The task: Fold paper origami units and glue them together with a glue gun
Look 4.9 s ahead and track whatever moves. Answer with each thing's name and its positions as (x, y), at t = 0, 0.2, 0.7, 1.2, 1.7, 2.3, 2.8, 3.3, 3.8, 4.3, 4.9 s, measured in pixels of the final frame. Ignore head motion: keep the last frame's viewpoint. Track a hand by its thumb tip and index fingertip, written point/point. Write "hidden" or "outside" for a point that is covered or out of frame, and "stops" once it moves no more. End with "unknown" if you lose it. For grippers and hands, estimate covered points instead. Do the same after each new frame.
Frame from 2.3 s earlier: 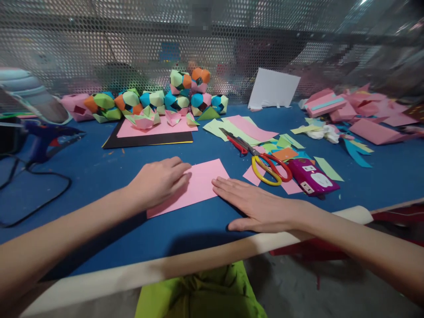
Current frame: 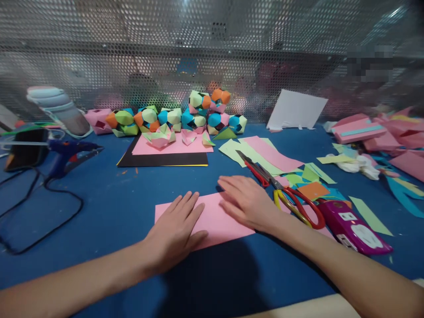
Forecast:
folded pink paper sheet: (204, 220) (205, 218) (204, 217) (206, 198) (207, 187) (215, 168) (194, 200) (197, 203) (199, 212) (200, 191) (163, 195)
left hand: (203, 231)/(204, 206) (199, 229)/(203, 207) (189, 211)/(196, 202) (177, 182)/(172, 163) (178, 182)/(180, 177) (166, 173)/(167, 176) (153, 159)/(152, 164) (172, 189)/(172, 179) (173, 191)/(178, 178) (169, 181)/(167, 159) (169, 160)/(180, 158)
right hand: (221, 202)/(215, 186) (226, 195)/(231, 177) (231, 203)/(228, 197) (239, 180)/(244, 178) (238, 176)/(237, 176) (251, 171)/(248, 171) (236, 203)/(222, 212) (235, 196)/(221, 201) (230, 189)/(225, 185) (228, 186)/(228, 193) (254, 177)/(257, 174)

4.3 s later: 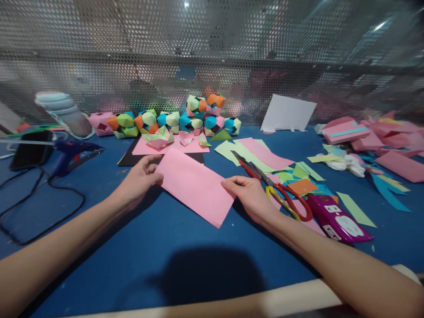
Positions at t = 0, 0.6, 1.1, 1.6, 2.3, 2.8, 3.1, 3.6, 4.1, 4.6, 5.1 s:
folded pink paper sheet: (195, 185) (161, 191) (172, 190) (174, 186) (175, 185) (176, 184) stops
red utility knife: (249, 170) (248, 169) (246, 169) (243, 186) (240, 187) (241, 189) (243, 191) (244, 189) (244, 190) (245, 190) (244, 194)
left hand: (166, 177)/(165, 157) (167, 158)/(178, 157) (198, 179)/(202, 172) (189, 194)/(184, 179) (190, 194)/(187, 184) (188, 190)/(187, 185) (191, 194)/(189, 185) (191, 196)/(190, 185) (186, 189)/(189, 182) (185, 193)/(195, 184) (186, 194)/(195, 184)
right hand: (221, 181)/(221, 188) (247, 174)/(250, 172) (252, 173)/(251, 172) (253, 195)/(244, 190) (247, 196)/(237, 187) (254, 197)/(240, 190) (255, 198)/(241, 190) (256, 195)/(241, 189) (256, 195)/(241, 189) (256, 196)/(239, 191) (257, 200)/(241, 193)

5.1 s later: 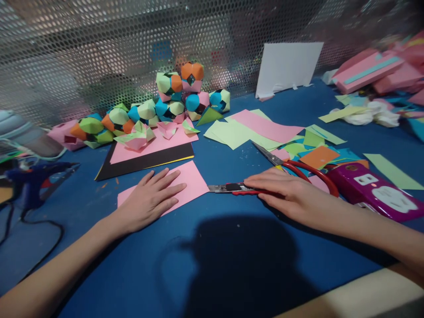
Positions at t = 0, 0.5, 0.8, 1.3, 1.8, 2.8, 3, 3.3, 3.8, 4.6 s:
red utility knife: (244, 189) (240, 192) (238, 193) (240, 196) (237, 201) (228, 205) (228, 206) (225, 206) (218, 210) (205, 216)
right hand: (262, 193)/(240, 186) (260, 197)/(239, 190) (256, 198)/(237, 191) (256, 203)/(237, 196) (251, 208)/(234, 200) (242, 211)/(223, 200) (240, 213)/(223, 202) (237, 214)/(221, 203) (232, 218)/(216, 206) (219, 223)/(203, 212)

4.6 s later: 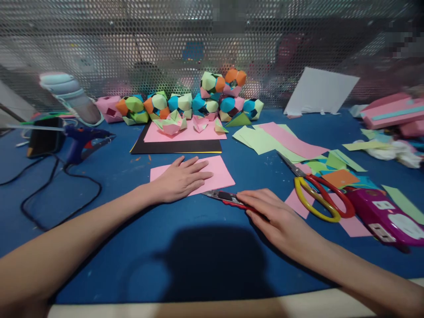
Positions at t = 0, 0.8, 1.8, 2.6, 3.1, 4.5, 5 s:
folded pink paper sheet: (192, 177) (191, 180) (191, 180) (191, 180) hidden (188, 184) (188, 192)
red utility knife: (235, 201) (227, 202) (209, 209) (184, 214) (173, 216) (265, 179) (298, 170)
left hand: (202, 184)/(212, 176) (186, 179)/(198, 172) stops
right hand: (248, 209)/(233, 197) (242, 208)/(226, 198) (226, 214)/(211, 204) (203, 218)/(190, 208) (194, 219)/(180, 210) (277, 181)/(267, 180) (234, 172)/(234, 167)

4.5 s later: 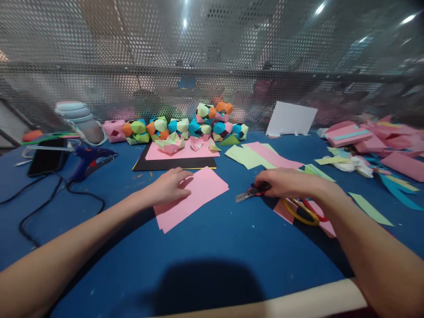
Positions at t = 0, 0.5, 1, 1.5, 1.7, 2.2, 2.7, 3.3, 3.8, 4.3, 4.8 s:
folded pink paper sheet: (189, 197) (189, 205) (196, 210) (202, 199) (203, 190) (209, 158) (210, 164) (211, 165) (210, 166) stops
red utility knife: (256, 190) (287, 180) stops
left hand: (189, 191)/(194, 179) (198, 197)/(197, 180) (204, 207)/(216, 192) (202, 190)/(201, 179) (196, 178)/(198, 179) (187, 157)/(181, 142) (188, 170)/(186, 168) (192, 170)/(187, 162) (188, 168)/(185, 166) (188, 168)/(185, 170) (183, 165)/(183, 166)
right hand: (266, 192)/(258, 192) (230, 185)/(230, 181) (219, 191)/(217, 180) (231, 183)/(222, 165) (230, 180)/(223, 165) (235, 165)/(233, 159) (234, 167)/(233, 161) (234, 168)/(232, 163) (231, 170)/(228, 167) (232, 171)/(229, 168) (235, 166)/(229, 169)

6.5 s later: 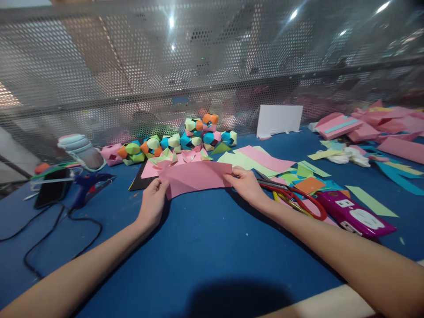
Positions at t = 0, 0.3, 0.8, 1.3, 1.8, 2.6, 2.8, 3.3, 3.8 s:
folded pink paper sheet: (196, 176) (197, 172) (197, 189) stops
left hand: (171, 181)/(172, 182) (171, 181)/(171, 186) (191, 200)/(192, 200) (198, 206)/(198, 208) (198, 205)/(198, 199) (194, 201)/(192, 211) (189, 195)/(191, 204) (189, 193)/(193, 196) (189, 191)/(191, 190)
right hand: (224, 175)/(227, 182) (224, 177)/(225, 181) (207, 203)/(208, 204) (201, 212)/(203, 214) (200, 208)/(198, 209) (199, 216)/(190, 207) (212, 196)/(203, 188) (212, 195)/(207, 184) (212, 196)/(205, 184)

